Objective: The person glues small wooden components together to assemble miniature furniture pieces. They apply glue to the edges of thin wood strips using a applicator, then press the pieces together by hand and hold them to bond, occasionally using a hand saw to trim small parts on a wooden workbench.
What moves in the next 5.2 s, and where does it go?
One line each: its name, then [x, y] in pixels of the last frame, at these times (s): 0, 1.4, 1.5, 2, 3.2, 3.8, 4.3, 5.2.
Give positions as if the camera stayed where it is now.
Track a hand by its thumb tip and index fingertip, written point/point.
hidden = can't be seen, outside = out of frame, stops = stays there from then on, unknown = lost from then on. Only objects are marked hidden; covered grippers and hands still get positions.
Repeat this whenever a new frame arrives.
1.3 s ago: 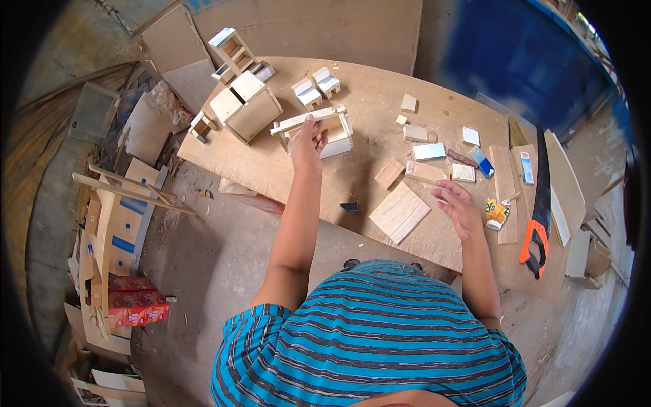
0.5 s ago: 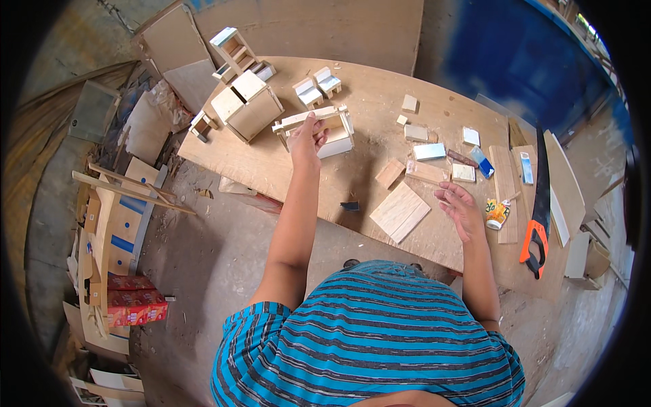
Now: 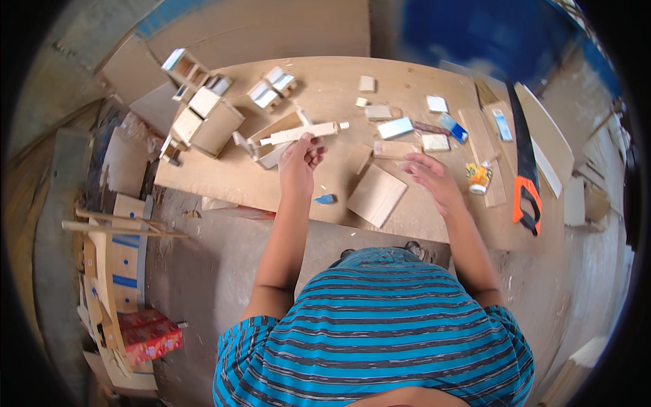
thin wooden strip with end pegs: [303, 133] [400, 184] [401, 179] [395, 179] [415, 189] stops
yellow printed glue cup: [478, 178] [478, 178] [478, 178] [478, 178] [478, 178] [480, 179] [468, 191] [474, 231]
glue-coated applicator stick: [491, 161] [491, 161] [491, 161] [491, 161] [491, 161] [476, 163] [473, 182] [470, 227]
left hand: [304, 136]/[314, 138] [393, 199]/[397, 185] [397, 197]/[402, 181] [394, 190]/[396, 177] [415, 222]/[419, 213] [480, 189]/[458, 177] [466, 208]/[457, 161] [460, 242]/[474, 206]
right hand: [411, 168]/[405, 158] [424, 204]/[431, 188] [425, 201]/[430, 185] [420, 207]/[424, 183] [464, 188]/[477, 157] [481, 156]/[484, 150] [484, 179]/[481, 168] [484, 230]/[487, 224]

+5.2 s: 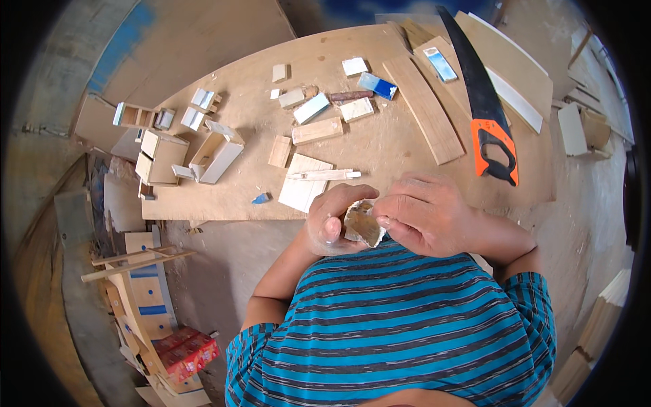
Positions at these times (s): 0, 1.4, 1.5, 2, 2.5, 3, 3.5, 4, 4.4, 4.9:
yellow printed glue cup: [363, 223] [362, 223] [369, 222] [375, 233] [391, 231] [378, 214] [377, 210] [367, 210] [377, 206] [388, 216]
glue-coated applicator stick: [374, 212] [412, 211] [417, 213] [429, 230] [444, 207] [431, 201] [394, 214] [420, 200] [420, 190] [417, 182]
left hand: [380, 226]/[368, 188] [380, 218]/[379, 199] [380, 222]/[381, 197] [378, 251]/[388, 231] [391, 244]/[400, 218] [391, 209]/[392, 187] [391, 199]/[385, 172] [390, 208]/[382, 188] [393, 218]/[384, 194] [397, 232]/[396, 215]
right hand: [384, 217]/[379, 211] [434, 213]/[435, 206] [439, 217]/[440, 209] [459, 220]/[454, 220] [464, 179]/[457, 193] [462, 199]/[461, 195] [410, 215]/[407, 214] [449, 175]/[432, 185] [430, 176]/[429, 176] [432, 160]/[423, 163]

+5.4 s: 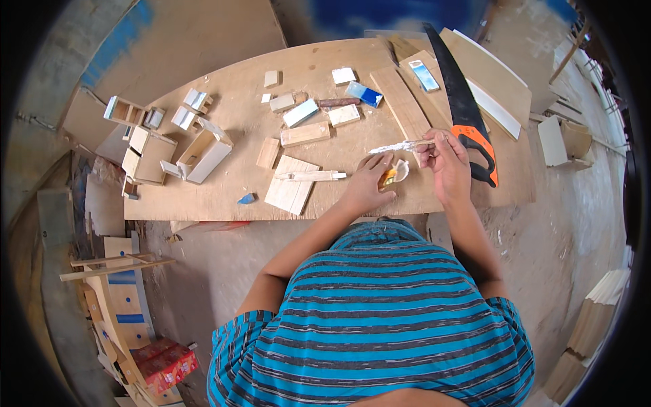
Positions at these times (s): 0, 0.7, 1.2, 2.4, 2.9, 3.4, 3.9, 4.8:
yellow printed glue cup: [394, 174] [394, 192] stops
glue-coated applicator stick: [401, 147] [378, 163] [331, 152] [242, 160] [242, 149] [238, 106] [227, 112] [244, 106]
left hand: [391, 193]/[389, 159] [327, 189]/[325, 165] [305, 184]/[297, 159] [257, 178]/[260, 164] [250, 168]/[260, 157] [217, 138]/[198, 129] [224, 128]/[212, 119] [224, 128]/[214, 116]
right hand: [440, 134]/[426, 136] [411, 158]/[400, 154] [371, 144]/[357, 141] [266, 167]/[261, 160] [264, 155]/[263, 151] [255, 107]/[250, 104] [242, 107]/[236, 107] [257, 97]/[252, 98]

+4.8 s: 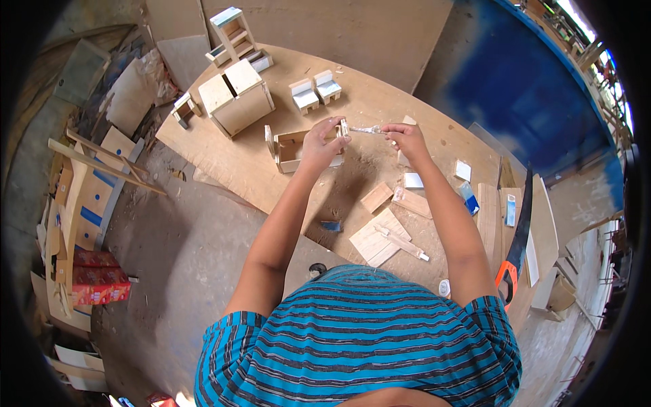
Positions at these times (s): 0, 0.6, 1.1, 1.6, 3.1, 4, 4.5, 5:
yellow printed glue cup: [445, 288] [445, 288] [445, 288] [452, 286] [451, 267] [443, 317] [448, 266] [477, 217]
glue-coated applicator stick: [370, 130] [368, 146] [489, 243] [485, 303] [493, 287] [488, 322] [505, 278] [516, 255]
left hand: [348, 140]/[341, 119] [340, 167]/[335, 143] [388, 246]/[398, 231] [438, 297]/[445, 271] [454, 286]/[456, 266] [425, 346]/[448, 312] [448, 290]/[450, 269] [469, 237]/[472, 204]
right hand: [388, 133]/[382, 129] [392, 161]/[381, 155] [494, 265]/[496, 256] [490, 316]/[492, 313] [497, 291]/[503, 287] [486, 327]/[499, 326] [525, 289]/[521, 282] [522, 276]/[521, 266]

